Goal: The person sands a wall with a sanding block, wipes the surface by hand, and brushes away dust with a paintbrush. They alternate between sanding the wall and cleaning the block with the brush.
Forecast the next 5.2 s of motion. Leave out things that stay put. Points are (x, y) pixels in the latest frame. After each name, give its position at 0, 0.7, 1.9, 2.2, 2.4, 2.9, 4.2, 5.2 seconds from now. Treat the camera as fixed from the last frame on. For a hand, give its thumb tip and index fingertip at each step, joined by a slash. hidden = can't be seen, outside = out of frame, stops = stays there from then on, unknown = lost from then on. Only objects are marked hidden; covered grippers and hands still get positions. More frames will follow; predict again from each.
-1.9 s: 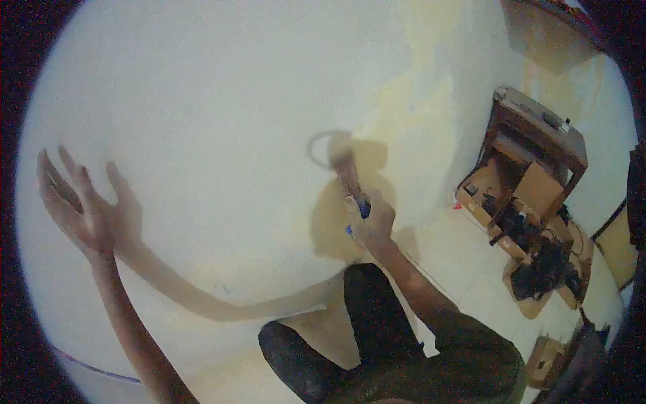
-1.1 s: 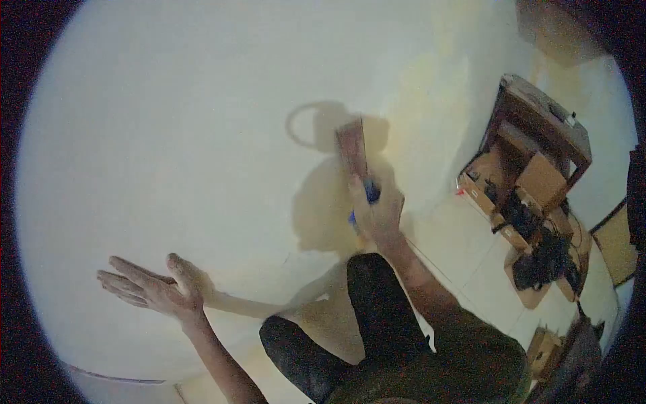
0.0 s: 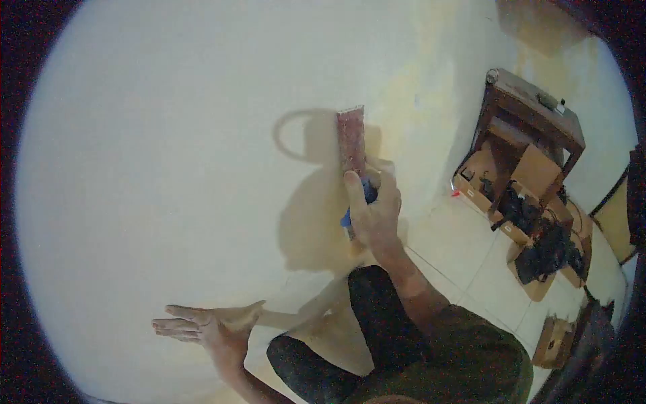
blue paintbrush with sandpaper wrapped around its handle: (356, 170) (351, 176) (342, 216) (343, 222) (345, 195) (338, 230) (316, 253) (320, 234)
left hand: (243, 314)/(185, 308) (263, 317)/(203, 307) (255, 313)/(177, 312) (242, 312)/(175, 313) (243, 314)/(182, 314) (253, 314)/(187, 311) (258, 315)/(193, 308) (249, 312)/(218, 313)
right hand: (352, 182)/(362, 176) (345, 187)/(361, 182) (335, 220)/(350, 206) (334, 222)/(348, 209) (337, 209)/(352, 201) (329, 233)/(344, 219) (305, 255)/(319, 237) (311, 248)/(323, 236)

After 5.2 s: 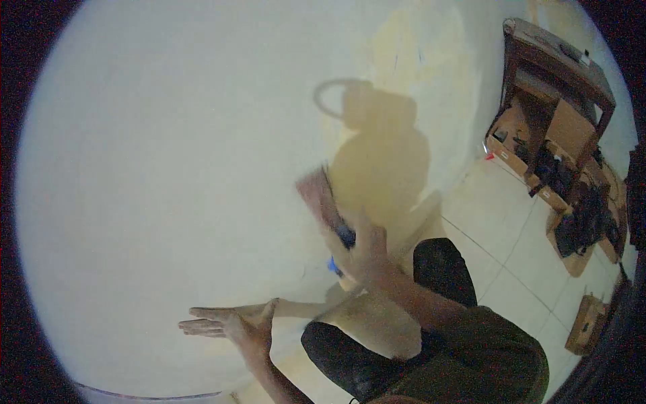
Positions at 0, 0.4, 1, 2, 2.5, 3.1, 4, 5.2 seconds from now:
blue paintbrush with sandpaper wrapped around its handle: (332, 220) (333, 240) (333, 200) (330, 206) (335, 212) (351, 182) (328, 118) (327, 235)
left hand: (271, 306)/(240, 310) (272, 312)/(230, 306) (273, 315)/(220, 302) (271, 311)/(204, 306) (269, 311)/(234, 311) (274, 313)/(234, 307) (270, 313)/(220, 303) (267, 309)/(197, 308)
right hand: (323, 237)/(337, 221) (320, 245)/(335, 225) (322, 215)/(338, 189) (322, 222)/(337, 201) (323, 216)/(342, 193) (337, 181)/(357, 163) (315, 140)/(343, 125) (313, 239)/(332, 227)

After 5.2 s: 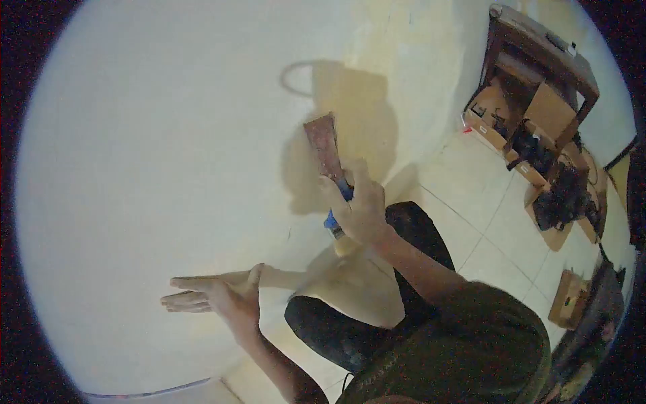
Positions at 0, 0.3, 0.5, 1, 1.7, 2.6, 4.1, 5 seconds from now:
blue paintbrush with sandpaper wrapped around its handle: (334, 177) (331, 169) (332, 112) (336, 173) (337, 180) (322, 140) (332, 175) (319, 229)
left hand: (262, 272)/(185, 277) (265, 269)/(183, 277) (260, 270)/(185, 274) (259, 274)/(216, 273) (257, 270)/(209, 269) (265, 271)/(199, 269) (253, 274)/(201, 274) (248, 267)/(204, 267)
right hand: (321, 180)/(338, 170) (318, 172)/(339, 163) (318, 130)/(340, 113) (321, 172)/(340, 154) (323, 178)/(339, 157) (305, 150)/(323, 126) (322, 181)/(339, 167) (313, 240)/(322, 216)

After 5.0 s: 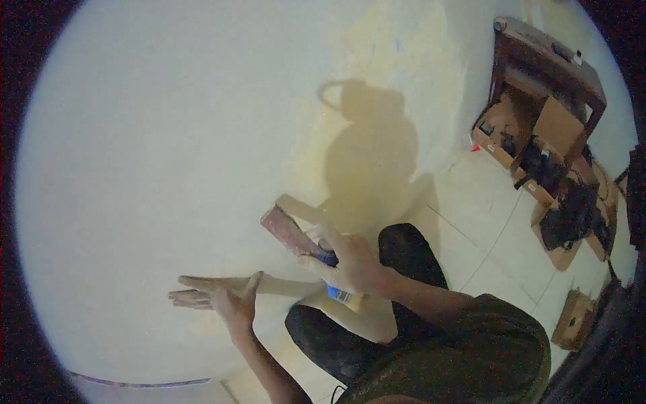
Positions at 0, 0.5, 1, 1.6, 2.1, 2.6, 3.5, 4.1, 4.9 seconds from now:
blue paintbrush with sandpaper wrapped around its handle: (313, 251) (354, 321) (372, 291) (368, 304) (347, 310) (341, 322) (330, 325) (341, 332) (342, 323)
left hand: (252, 280)/(211, 278) (260, 284)/(204, 289) (352, 274)/(344, 267) (351, 289)/(362, 279) (309, 289)/(327, 284) (311, 297)/(327, 291) (308, 300)/(312, 301) (318, 314)/(328, 298) (309, 290)/(313, 282)
right hand: (306, 261)/(317, 240) (345, 324)/(350, 304) (364, 278)/(364, 264) (351, 305)/(355, 272) (348, 295)/(333, 296) (346, 310)/(333, 323) (324, 317)/(312, 317) (337, 320)/(318, 322) (336, 314)/(327, 308)

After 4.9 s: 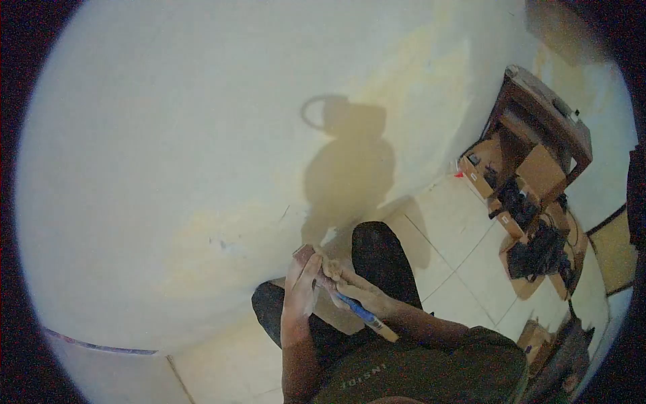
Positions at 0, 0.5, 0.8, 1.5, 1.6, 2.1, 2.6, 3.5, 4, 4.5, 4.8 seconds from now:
blue paintbrush with sandpaper wrapped around its handle: (340, 293) (335, 298) (342, 281) (328, 186) (327, 178) (327, 197) (325, 177) (328, 201) (341, 170) (340, 173) (342, 151)
left hand: (317, 256)/(319, 250) (324, 254)/(325, 262) (298, 245)/(275, 230) (209, 184)/(164, 170) unknown
right hand: (336, 283)/(325, 279) (332, 285)/(326, 278) (340, 275)/(340, 260) (319, 191)/(332, 180) (320, 185)/(334, 173) (322, 199)/(332, 183) (317, 191)/(329, 174) (317, 200)/(335, 194) (333, 175)/(349, 164) (334, 179)/(350, 167) (331, 149)/(347, 145)

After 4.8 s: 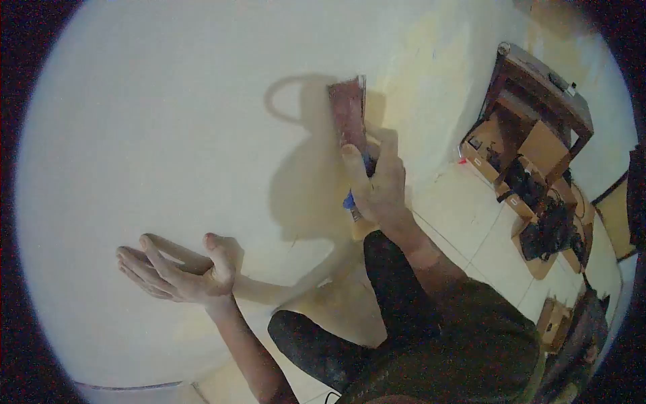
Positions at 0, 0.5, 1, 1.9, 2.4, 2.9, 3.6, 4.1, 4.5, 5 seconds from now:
blue paintbrush with sandpaper wrapped around its handle: (356, 149) (346, 200) (342, 174) (338, 210) (337, 184) (334, 228) (327, 232) (315, 209) (327, 193) (335, 225)
left hand: (203, 232)/(140, 233) (201, 221)/(140, 216) (201, 219)/(139, 216) (195, 234)/(133, 232) unknown
right hand: (344, 148)/(359, 142) (338, 198)/(354, 182) (332, 187)/(348, 174) (331, 214)/(346, 200) (330, 195)/(348, 179) (326, 228)/(341, 207) (320, 233)/(331, 214) (309, 227)/(324, 206) (318, 202)/(336, 190) (324, 228)/(339, 208)

